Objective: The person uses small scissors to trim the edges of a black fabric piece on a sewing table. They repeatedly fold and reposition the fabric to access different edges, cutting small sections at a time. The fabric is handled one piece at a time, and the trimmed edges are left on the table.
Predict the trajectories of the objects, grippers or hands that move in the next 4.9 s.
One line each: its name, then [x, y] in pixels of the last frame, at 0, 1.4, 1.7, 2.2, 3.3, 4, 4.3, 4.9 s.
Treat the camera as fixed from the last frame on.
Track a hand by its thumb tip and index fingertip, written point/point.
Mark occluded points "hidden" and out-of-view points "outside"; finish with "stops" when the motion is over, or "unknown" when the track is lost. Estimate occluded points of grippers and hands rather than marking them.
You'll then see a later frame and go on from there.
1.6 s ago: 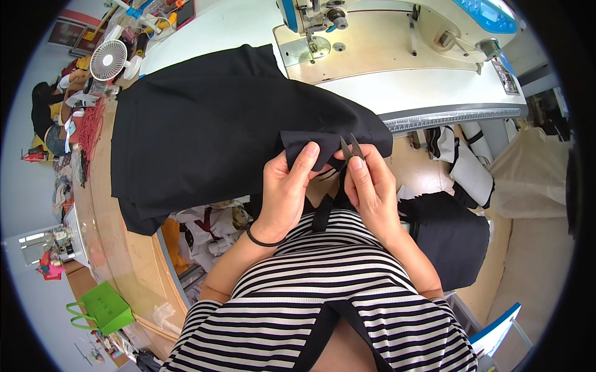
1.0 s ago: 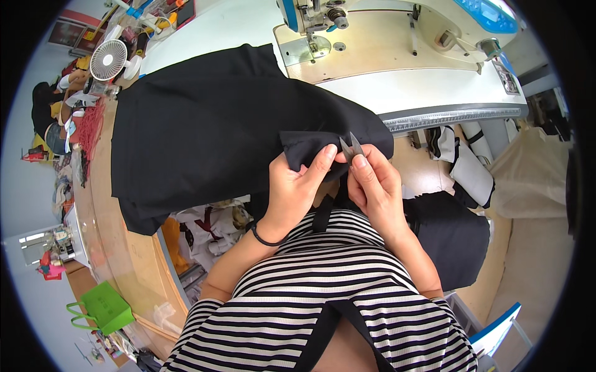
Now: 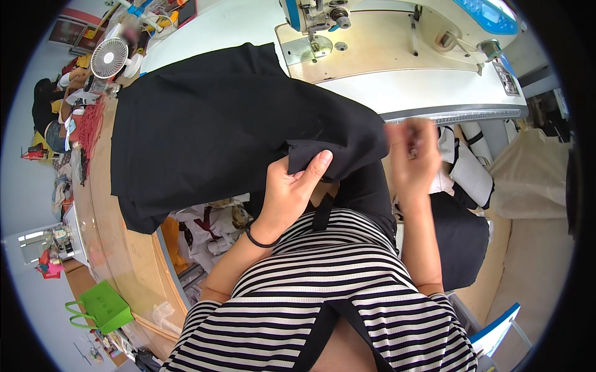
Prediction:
small pink-handled thread scissors: [413, 142] [345, 157] [345, 154] [351, 157] [392, 153] [406, 122] [366, 135] [340, 152]
black fabric piece: [361, 135] [369, 128] [370, 128] [371, 129] [360, 131] [361, 134] [363, 114] [367, 124]
left hand: [327, 158]/[330, 155] [318, 153]/[329, 147] [322, 153]/[333, 149] [314, 147]/[329, 145] [313, 153]/[322, 153] [331, 155]/[319, 175] [323, 149]/[328, 144] [317, 148]/[322, 141]
right hand: [384, 124]/[399, 130] [348, 163]/[337, 155] [349, 160]/[336, 155] [356, 164]/[341, 155] [360, 156]/[373, 134] [375, 130]/[388, 130] [346, 149]/[350, 137] [342, 164]/[333, 153]

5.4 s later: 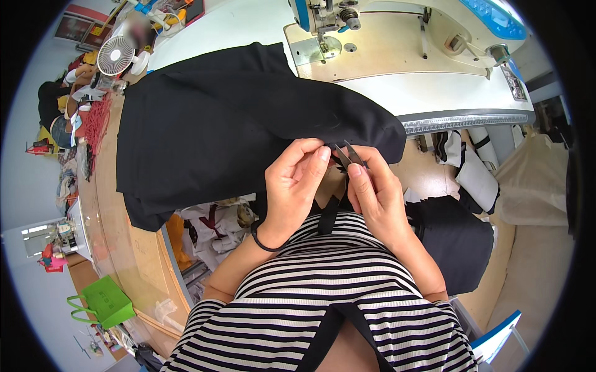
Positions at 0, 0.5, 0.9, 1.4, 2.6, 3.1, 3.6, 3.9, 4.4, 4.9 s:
small pink-handled thread scissors: [349, 156] [347, 159] [346, 159] [352, 161] [401, 121] [359, 136] [385, 141] [386, 129] [411, 125] [378, 127]
black fabric piece: [305, 124] [304, 123] [302, 124] [303, 126] [300, 125] [300, 126] [302, 103] stops
black fabric piece: [377, 127] [376, 127] [376, 128] [376, 129] [362, 133] [370, 113] [360, 113] [357, 116] [356, 124] [349, 117]
left hand: [325, 155]/[330, 147] [323, 150]/[328, 148] [328, 151]/[333, 152] [326, 152]/[330, 149] [324, 152]/[326, 154] [329, 157]/[330, 156] [329, 149]/[326, 123] [336, 151]/[339, 145] [335, 131]/[338, 135] [339, 147]/[331, 144]
right hand: [349, 167]/[343, 155] [352, 167]/[340, 158] [358, 158]/[335, 163] [348, 170]/[342, 158] [395, 125]/[385, 130] [342, 144]/[349, 135] [362, 145]/[365, 147] [365, 129]/[369, 146] [378, 129]/[384, 117] [361, 137]/[360, 138]

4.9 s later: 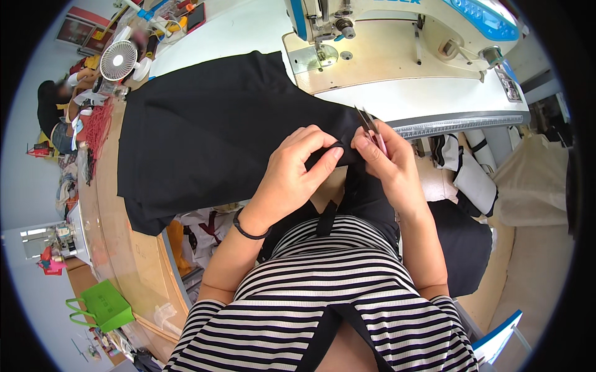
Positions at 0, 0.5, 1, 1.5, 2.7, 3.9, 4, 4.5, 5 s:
small pink-handled thread scissors: [372, 132] [409, 127] [442, 71] [413, 65] [418, 69] stops
black fabric piece: [300, 113] [301, 114] [302, 133] [291, 130] [289, 125] [273, 126] [273, 127] [268, 107] [271, 115]
black fabric piece: [345, 123] [352, 134] [354, 159] [339, 150] [363, 122] [327, 132] [328, 132] [329, 94] [322, 148]
left hand: [336, 152]/[328, 149] [328, 144]/[323, 141] [282, 105]/[287, 99] [273, 81]/[279, 75] [237, 85]/[240, 81] [214, 100]/[215, 95] [208, 101]/[205, 90] [309, 107]/[322, 113] [292, 132]/[307, 135]
right hand: [356, 142]/[355, 144] [401, 132]/[392, 137] [442, 76]/[442, 70] [421, 71]/[416, 59] [468, 129]/[458, 129] [444, 159]/[450, 152] [419, 141]/[423, 127] [344, 133]/[331, 118] [340, 133]/[342, 144]

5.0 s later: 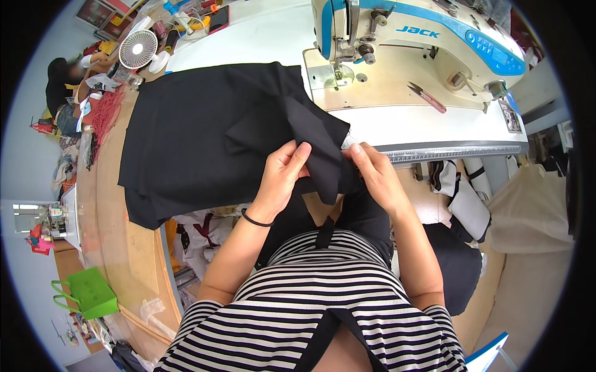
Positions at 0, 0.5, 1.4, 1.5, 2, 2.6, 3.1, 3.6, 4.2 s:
black fabric piece: [284, 126] [282, 127] [281, 134] [292, 151] [278, 137] [273, 126] [280, 132] [281, 130] [256, 143]
black fabric piece: [331, 163] [330, 148] [344, 154] [361, 157] [360, 126] [362, 112] [359, 122] [347, 125] [342, 131]
left hand: [306, 144]/[318, 148] [311, 155]/[310, 153] [296, 168]/[296, 168] [276, 169]/[278, 169] [244, 161]/[258, 150] [227, 139]/[244, 126] [238, 140]/[255, 128] [242, 127]/[259, 118] [192, 126]/[192, 121]
right hand: [350, 150]/[349, 160] [327, 159]/[337, 159] [379, 130]/[370, 135] [393, 125]/[379, 127] [417, 112]/[405, 109] [433, 110]/[425, 116] [420, 113]/[426, 87] [321, 174]/[324, 171] [370, 133]/[377, 121]

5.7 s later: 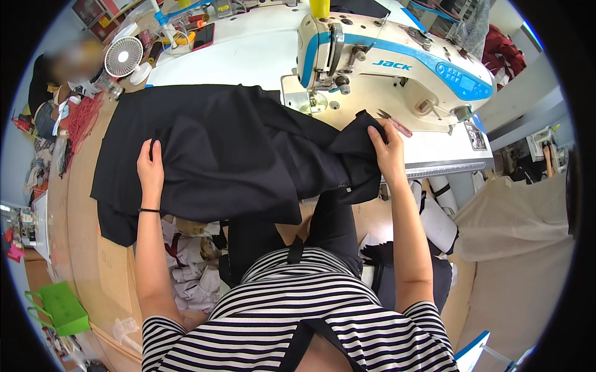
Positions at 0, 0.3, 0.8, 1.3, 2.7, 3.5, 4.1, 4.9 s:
black fabric piece: [228, 163] [229, 162] [210, 167] [172, 175] [114, 265] stops
black fabric piece: [335, 158] [335, 157] [311, 147] [293, 153] [310, 168] [301, 259] [282, 241] [282, 241]
black fabric piece: [149, 126] [149, 126] [149, 126] [149, 126] [149, 126] [149, 126] [149, 126] [191, 148]
left hand: [156, 142]/[153, 138] [155, 144]/[153, 141] [155, 142]/[159, 137] [72, 165]/[73, 164] [123, 226]/[112, 209] [225, 260]/[223, 252] [216, 205]/[217, 194] [256, 187]/[261, 170]
right hand: [369, 128]/[369, 126] [367, 128]/[372, 125] [330, 152]/[335, 121] [342, 148]/[332, 131] [423, 161]/[419, 149] [390, 237]/[386, 228] [316, 203]/[317, 192] [312, 164]/[318, 179]

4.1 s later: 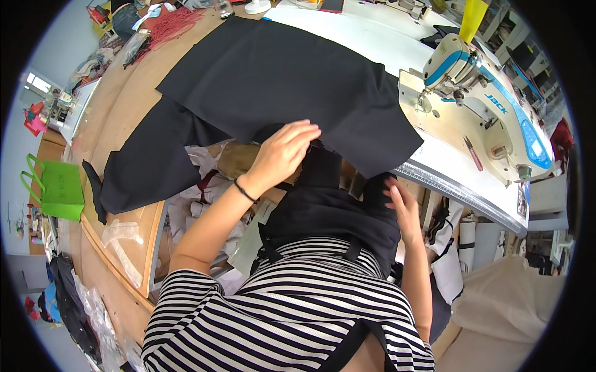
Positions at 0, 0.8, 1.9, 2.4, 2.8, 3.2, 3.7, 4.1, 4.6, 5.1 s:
small pink-handled thread scissors: [473, 153] [473, 153] [450, 151] [428, 180] [386, 157] [351, 150] [351, 148] [350, 145] [361, 149] [347, 153]
black fabric piece: [284, 86] [276, 83] [295, 93] [313, 97] [294, 100] stops
left hand: [308, 143]/[316, 133] [351, 147]/[364, 133] [331, 128]/[343, 131] [349, 152]/[356, 149] [317, 140]/[326, 144] [319, 134]/[301, 156] [323, 129]/[295, 155] [330, 137]/[340, 144] [323, 136]/[336, 142] [322, 137]/[320, 153]
right hand: [391, 189]/[390, 181] [412, 149]/[411, 164] [449, 154]/[442, 157] [418, 175]/[407, 171] [388, 161]/[368, 167] [351, 155]/[341, 163] unknown

